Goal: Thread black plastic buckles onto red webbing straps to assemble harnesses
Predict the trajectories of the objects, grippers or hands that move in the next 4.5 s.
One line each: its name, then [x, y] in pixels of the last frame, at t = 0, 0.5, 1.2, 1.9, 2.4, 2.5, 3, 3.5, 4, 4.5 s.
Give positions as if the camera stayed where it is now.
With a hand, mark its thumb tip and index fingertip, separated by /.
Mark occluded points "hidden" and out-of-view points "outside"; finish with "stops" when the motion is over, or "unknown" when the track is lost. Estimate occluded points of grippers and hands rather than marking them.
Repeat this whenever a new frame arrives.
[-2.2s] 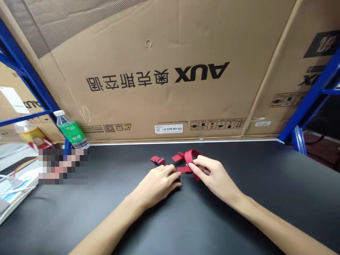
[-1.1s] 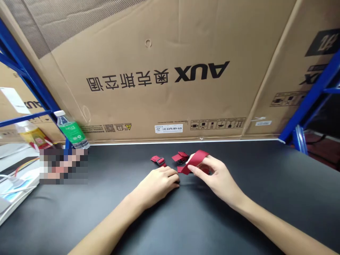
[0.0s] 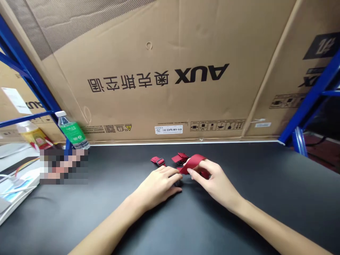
long red webbing strap: [194, 161] [195, 162] [198, 164] [200, 161] [200, 167] [201, 167] [200, 167] [200, 167] [201, 168] [204, 175]
black plastic slider buckle: [178, 183] [178, 183] [177, 178] [179, 173] [184, 181] [183, 180] [178, 175] [179, 177] [182, 179] [180, 180]
left hand: [180, 189]/[182, 179] [180, 187]/[179, 184] [182, 181]/[182, 174] [181, 178]/[181, 168] [187, 183]/[185, 181] [185, 182]/[186, 182] [189, 183]/[181, 171] [191, 188]/[180, 174] [191, 188]/[184, 175] [191, 186]/[186, 173]
right hand: [187, 168]/[188, 174] [185, 168]/[187, 178] [185, 170]/[191, 182] [186, 165]/[191, 176] [183, 172]/[189, 186] [182, 173]/[188, 187] [182, 172]/[189, 187] [180, 174]/[188, 189] [180, 174]/[185, 185] [182, 172]/[188, 188]

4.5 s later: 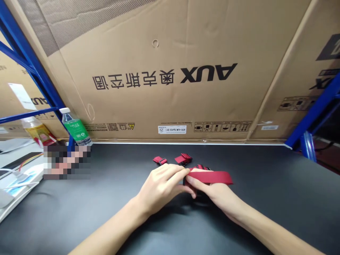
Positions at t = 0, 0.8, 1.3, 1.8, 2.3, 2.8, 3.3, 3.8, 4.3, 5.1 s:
long red webbing strap: [210, 177] [213, 179] [214, 183] [216, 186] [201, 169] [196, 183] [197, 181] stops
black plastic slider buckle: [185, 181] [188, 184] [188, 184] [189, 186] [178, 169] [182, 178] [187, 176] [188, 176] [191, 171] hidden
left hand: [196, 188]/[191, 174] [196, 187]/[194, 177] [199, 191]/[192, 179] [191, 188]/[195, 179] [180, 170]/[186, 162] [188, 187]/[190, 174] [182, 175]/[181, 169] [185, 172]/[185, 164] [175, 173]/[187, 164] [188, 180]/[191, 173]
right hand: [187, 173]/[192, 189] [187, 175]/[192, 187] [187, 175]/[191, 189] [189, 176]/[189, 204] [185, 189]/[181, 197] [181, 191]/[177, 167] [185, 183]/[180, 175] [185, 183]/[182, 178] [187, 175]/[184, 174] [186, 183]/[180, 174]

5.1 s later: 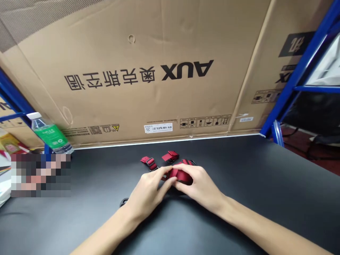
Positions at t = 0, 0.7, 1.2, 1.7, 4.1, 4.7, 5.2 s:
long red webbing strap: [182, 176] [169, 169] [164, 198] [168, 196] [168, 196] [168, 196] [145, 208]
black plastic slider buckle: hidden hidden [160, 199] [160, 198] [160, 198] [160, 198] [145, 205]
black plastic loop buckle: [124, 203] hidden hidden hidden [123, 208] [158, 185] [186, 173]
left hand: [173, 178]/[176, 170] [147, 153]/[152, 157] [164, 168]/[165, 175] [160, 166]/[161, 172] outside/[189, 253] [208, 224]/[212, 209] [190, 200]/[186, 199]
right hand: [172, 181]/[166, 173] [174, 175]/[173, 181] [168, 195]/[168, 195] [183, 166]/[178, 170] [128, 211]/[119, 215] [159, 186]/[156, 186] [184, 170]/[180, 173]

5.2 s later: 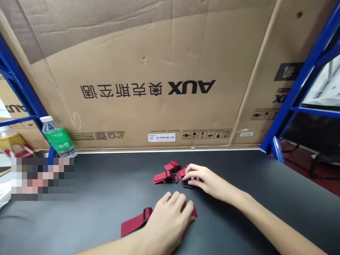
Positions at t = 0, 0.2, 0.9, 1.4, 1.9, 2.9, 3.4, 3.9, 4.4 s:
long red webbing strap: [148, 218] [149, 204] [140, 202] [142, 199] [169, 188] [182, 182] [176, 185] [172, 187] [178, 179]
black plastic slider buckle: [147, 215] [143, 202] [140, 200] [141, 198] [140, 199] hidden hidden hidden hidden
black plastic loop buckle: [188, 184] [189, 184] [190, 200] [180, 182] [177, 185] [177, 185] [181, 185] [180, 183] [176, 184]
left hand: [192, 213]/[188, 212] [178, 201]/[180, 199] [176, 181]/[176, 191] [181, 182]/[177, 193] [184, 191]/[183, 184] [177, 192]/[176, 182] [179, 189]/[184, 183] [182, 191]/[184, 182] [177, 191]/[177, 187]
right hand: [186, 181]/[182, 184] [190, 186]/[187, 186] [189, 200]/[188, 202] [178, 179]/[180, 180] [176, 179]/[181, 187] [185, 167]/[190, 177] [178, 184]/[186, 192] [179, 177]/[180, 181] [186, 170]/[192, 181]

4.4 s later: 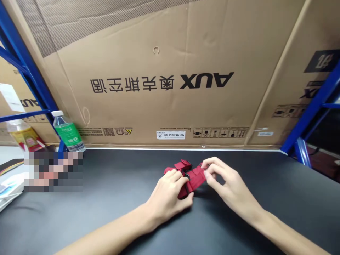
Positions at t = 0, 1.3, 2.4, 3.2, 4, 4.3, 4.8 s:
long red webbing strap: [193, 179] [184, 187] [183, 187] [186, 191] [185, 189] [183, 185] [183, 189]
black plastic loop buckle: [188, 184] [191, 185] [191, 186] [193, 189] [192, 187] [191, 184] [194, 191]
left hand: [190, 193]/[189, 188] [198, 194]/[195, 186] [197, 198]/[196, 182] [201, 201]/[197, 186] [198, 197]/[198, 179] [197, 194]/[190, 182] [203, 206]/[191, 190]
right hand: [202, 170]/[209, 183] [191, 183]/[196, 186] [191, 184]/[194, 187] [192, 184]/[199, 188] [192, 183]/[198, 188] [192, 185]/[196, 185] [193, 191]/[200, 190]

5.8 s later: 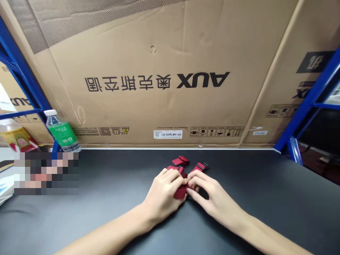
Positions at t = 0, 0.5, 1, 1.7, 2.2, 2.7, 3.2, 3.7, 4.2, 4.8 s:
long red webbing strap: [181, 191] [184, 186] [180, 168] [199, 180] [203, 181] [206, 187] [184, 179] hidden hidden hidden
black plastic loop buckle: hidden hidden hidden [208, 203] [216, 197] [217, 205] [191, 187] hidden hidden hidden
folded red strap with buckles: [175, 169] [175, 169] [177, 169] [179, 170] [186, 175] [177, 175] [166, 175] [155, 175] stops
folded red strap with buckles: [181, 161] [181, 161] [181, 161] [181, 161] [181, 167] [181, 168] [170, 161] stops
folded red strap with buckles: [199, 168] [199, 168] [199, 168] [199, 168] [199, 163] [196, 169] [206, 172] [194, 187] [193, 189] [190, 181]
left hand: [183, 188]/[186, 187] [176, 182]/[180, 181] [185, 177]/[183, 180] [177, 174]/[181, 167] [186, 182]/[188, 180] [194, 199]/[204, 184] [182, 174]/[182, 175] [194, 194]/[197, 183] [197, 202]/[198, 180] [187, 186]/[188, 178]
right hand: [186, 188]/[190, 196] [196, 190]/[198, 200] [199, 169]/[189, 162] [194, 167]/[195, 178] [200, 167]/[194, 170] [203, 174]/[192, 169] [205, 163]/[201, 168] [192, 180]/[186, 182] [194, 182]/[185, 176] [195, 173]/[197, 179]

